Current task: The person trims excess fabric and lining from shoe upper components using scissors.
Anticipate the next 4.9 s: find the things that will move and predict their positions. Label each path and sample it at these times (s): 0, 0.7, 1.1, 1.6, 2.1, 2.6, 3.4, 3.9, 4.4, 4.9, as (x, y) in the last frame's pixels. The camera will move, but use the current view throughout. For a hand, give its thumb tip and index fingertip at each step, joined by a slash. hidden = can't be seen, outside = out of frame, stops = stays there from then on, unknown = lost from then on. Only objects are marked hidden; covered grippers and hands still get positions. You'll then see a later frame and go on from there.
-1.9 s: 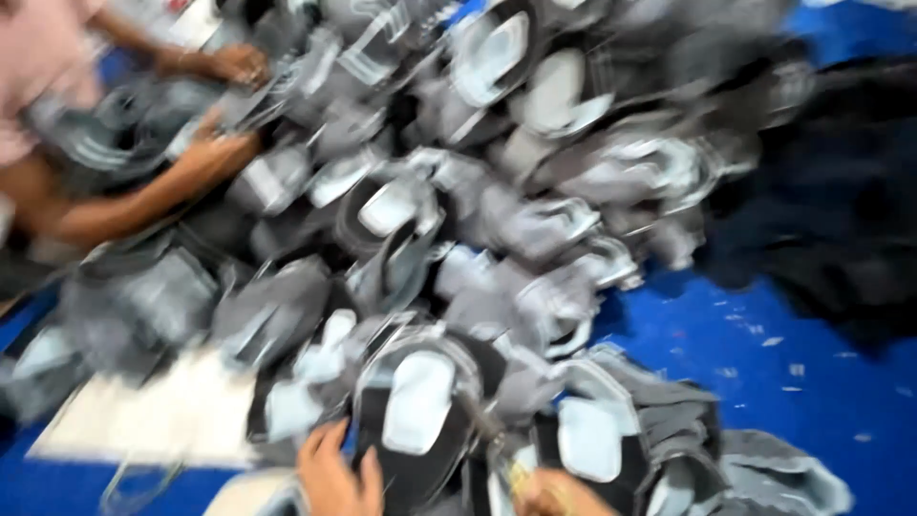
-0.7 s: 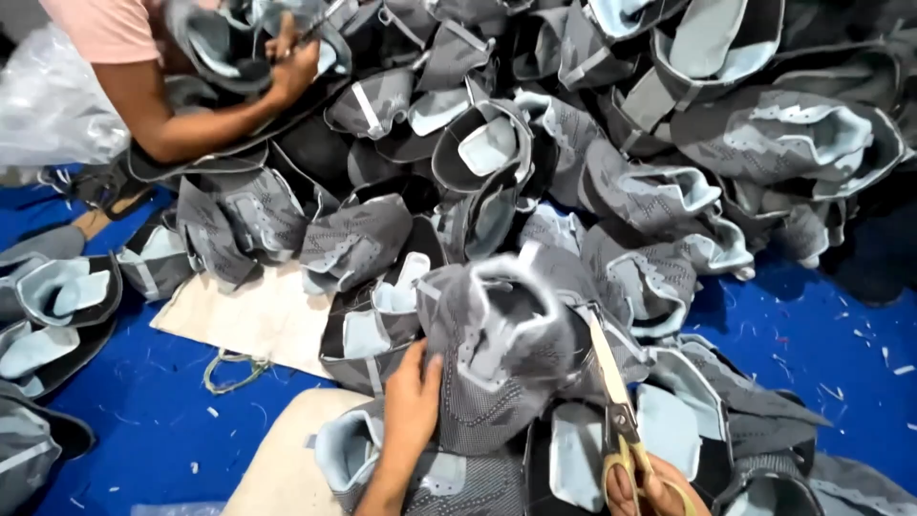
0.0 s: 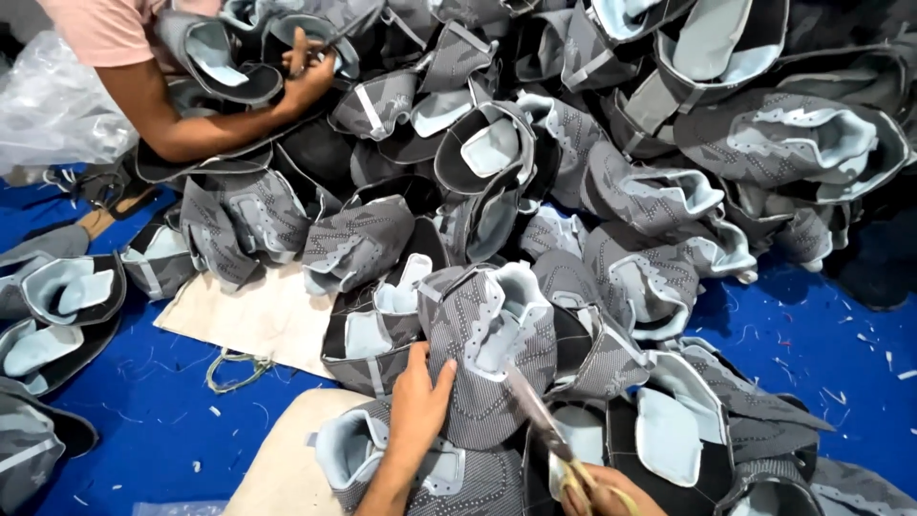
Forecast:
brass-handled scissors: (556, 441) (614, 417) (601, 426) (584, 435) (617, 445) (611, 408) (603, 416) (601, 434) (573, 459) (576, 464)
gray knit shoe upper: (487, 351) (474, 368) (478, 374) (471, 437) (469, 439) hidden hidden hidden hidden hidden
gray knit shoe upper: hidden hidden hidden hidden hidden hidden (376, 303) (493, 406) (481, 393) (482, 390)
left hand: (450, 356)/(431, 342) (515, 425)/(508, 392) (444, 335)/(426, 315) (432, 363)/(434, 339) (435, 376)/(438, 356) (129, 470)/(137, 435) (407, 319)/(415, 319) (465, 326)/(466, 309) (481, 403)/(480, 380) (492, 409)/(485, 405)
right hand: (584, 470)/(564, 485) (671, 455)/(605, 446) (613, 476)/(605, 455) (594, 505)/(611, 450) (595, 489)/(623, 463) (601, 453)/(610, 457) (608, 471)/(605, 470) (614, 483)/(607, 482) (582, 499)/(581, 506) (628, 484)/outside

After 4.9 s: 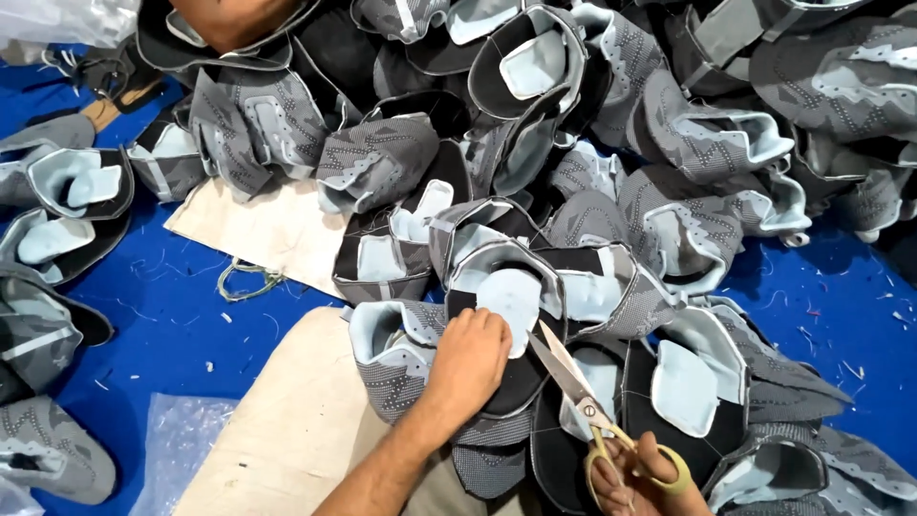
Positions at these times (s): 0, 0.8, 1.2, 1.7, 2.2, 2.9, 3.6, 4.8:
brass-handled scissors: (589, 409) (565, 410) (559, 406) (552, 397) (548, 397) (547, 397) (643, 381) (554, 417)
gray knit shoe upper: (502, 327) (510, 328) (509, 329) (513, 324) (511, 325) (504, 323) (483, 346) (475, 358)
left hand: (510, 347)/(504, 342) (460, 315)/(459, 297) (482, 338)/(484, 332) (458, 314)/(462, 306) (522, 318)/(496, 292) (497, 301)/(491, 302) (483, 362)/(478, 344) (481, 342)/(475, 337)
right hand: (641, 435)/(607, 473) (617, 426)/(594, 466) (620, 414)/(592, 465) (604, 411)/(582, 453) (596, 409)/(573, 452) (597, 414)/(576, 454) (689, 445)/(626, 448) (608, 443)/(582, 484)

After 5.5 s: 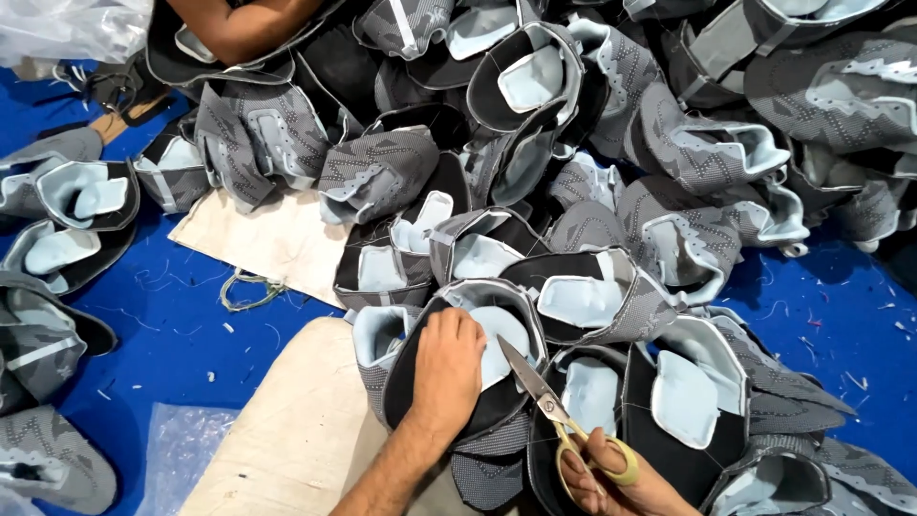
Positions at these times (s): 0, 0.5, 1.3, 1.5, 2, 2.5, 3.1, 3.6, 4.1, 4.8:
brass-handled scissors: (550, 407) (542, 407) (549, 421) (549, 422) (548, 418) (564, 420) (518, 433) (527, 447) (522, 450) (513, 451)
gray knit shoe upper: (484, 358) (482, 360) (476, 354) (467, 355) (472, 353) (481, 350) (451, 358) stops
left hand: (488, 343)/(480, 336) (472, 338)/(471, 333) (460, 331)/(445, 319) (376, 307)/(361, 317) (413, 324)/(420, 317) (481, 346)/(464, 296) (410, 431)/(408, 395) (426, 409)/(414, 382) (412, 400)/(408, 393) (400, 398)/(392, 394)
right hand: (598, 430)/(577, 469) (603, 420)/(577, 468) (596, 443)/(583, 486) (598, 445)/(583, 487) (594, 434)/(583, 474) (615, 460)/(601, 481) (551, 476)/(546, 499) (591, 471)/(553, 503) (588, 454)/(548, 491) (565, 471)/(559, 501)

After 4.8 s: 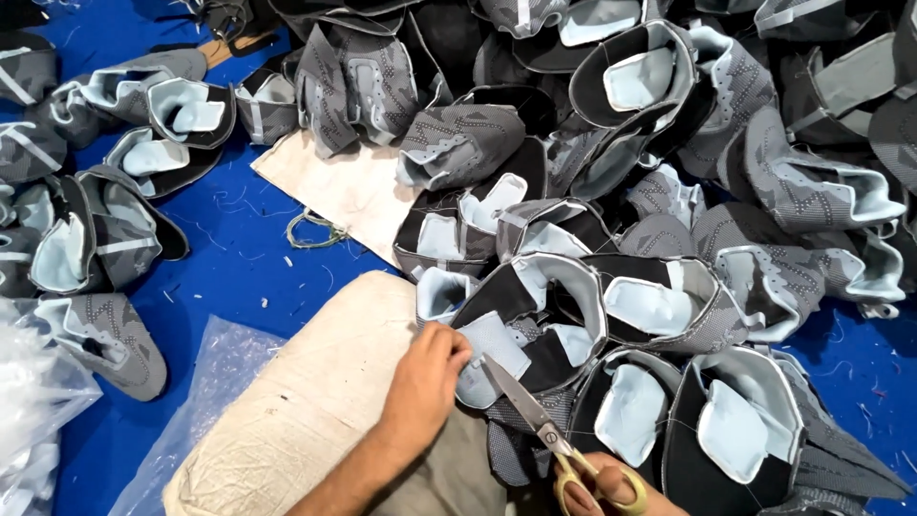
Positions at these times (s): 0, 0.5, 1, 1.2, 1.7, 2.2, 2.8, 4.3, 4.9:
brass-handled scissors: (550, 436) (543, 433) (547, 437) (569, 440) (564, 432) (579, 424) (656, 391) (622, 399) (642, 401)
gray knit shoe upper: (524, 334) (524, 331) (523, 326) (523, 328) (526, 333) (527, 321) (544, 308) (542, 330) (593, 302)
left hand: (467, 355)/(460, 348) (451, 364)/(452, 358) (451, 355)/(453, 331) (469, 368)/(469, 340) (474, 368)/(458, 329) (464, 338)/(465, 322) (513, 285)/(497, 258) (481, 296)/(477, 260) (511, 325)/(525, 305)
right hand: (604, 467)/(585, 495) (601, 468)/(571, 493) (590, 488)/(599, 500) (592, 472)/(576, 497) (590, 460)/(583, 478) (618, 462)/(609, 481) (628, 438)/(625, 442) (628, 461)/(615, 436) (645, 447)/(622, 426)

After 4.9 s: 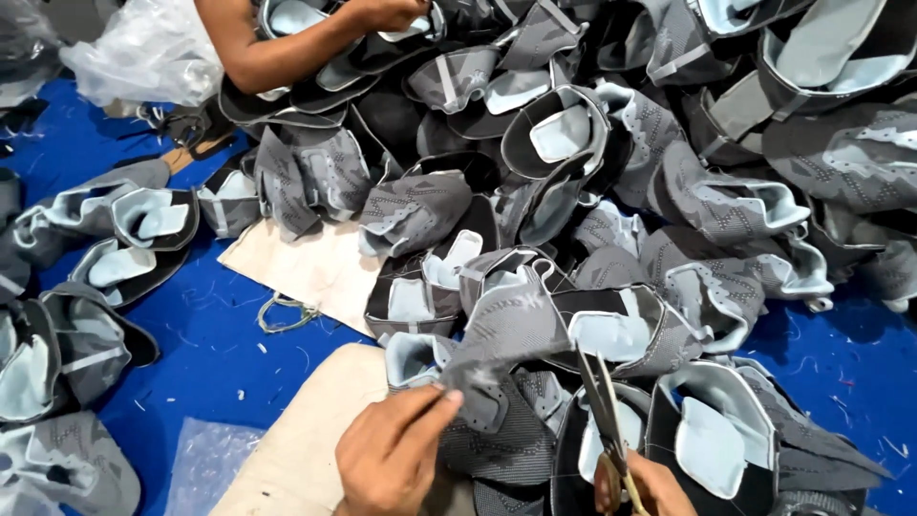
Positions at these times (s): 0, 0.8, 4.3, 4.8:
brass-handled scissors: (613, 447) (586, 443) (568, 475) (541, 460)
gray knit shoe upper: (502, 373) (469, 400) hidden hidden
gray knit shoe upper: (418, 365) hidden (468, 311) (454, 444)
left hand: (439, 406)/(442, 387) (462, 409)/(457, 394) (482, 400)/(478, 385) (357, 499)/(363, 465)
right hand: (621, 497)/(602, 477) (580, 498)/(605, 473) (648, 499)/outside (601, 487)/(522, 507)

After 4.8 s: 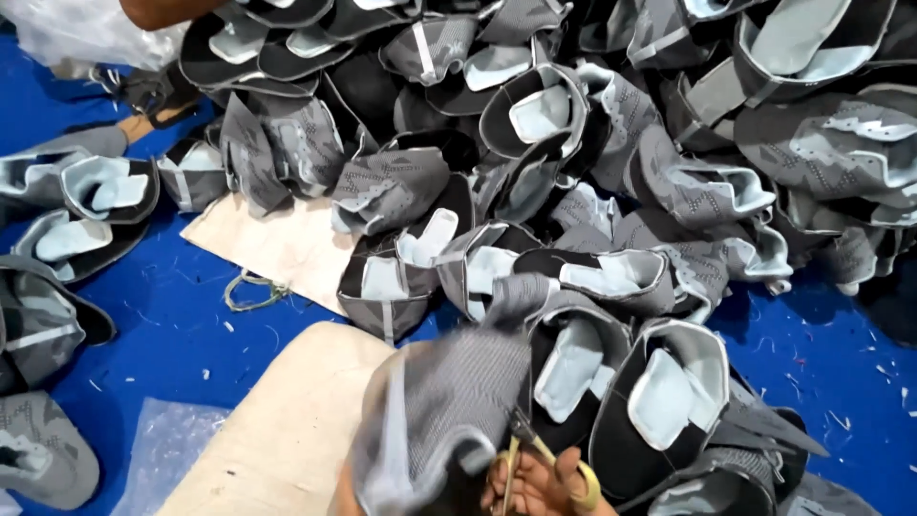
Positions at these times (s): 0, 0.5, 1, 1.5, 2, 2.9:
brass-handled scissors: (519, 430) (503, 440) (481, 442) (562, 431) (546, 442) (491, 433)
gray knit shoe upper: (430, 423) (372, 334) (383, 330) (432, 369) (452, 352) (448, 355)
left hand: (330, 477)/(337, 444) (327, 377)/(326, 357) (308, 389)/(306, 372) (394, 348)/(377, 327) (389, 397)/(386, 371) (397, 392)/(388, 383)
right hand: (576, 454)/(499, 477) (548, 492)/(534, 515) (537, 473)/(526, 507) (609, 476)/(588, 491) (596, 484)/(568, 505) (546, 421)/(539, 484)

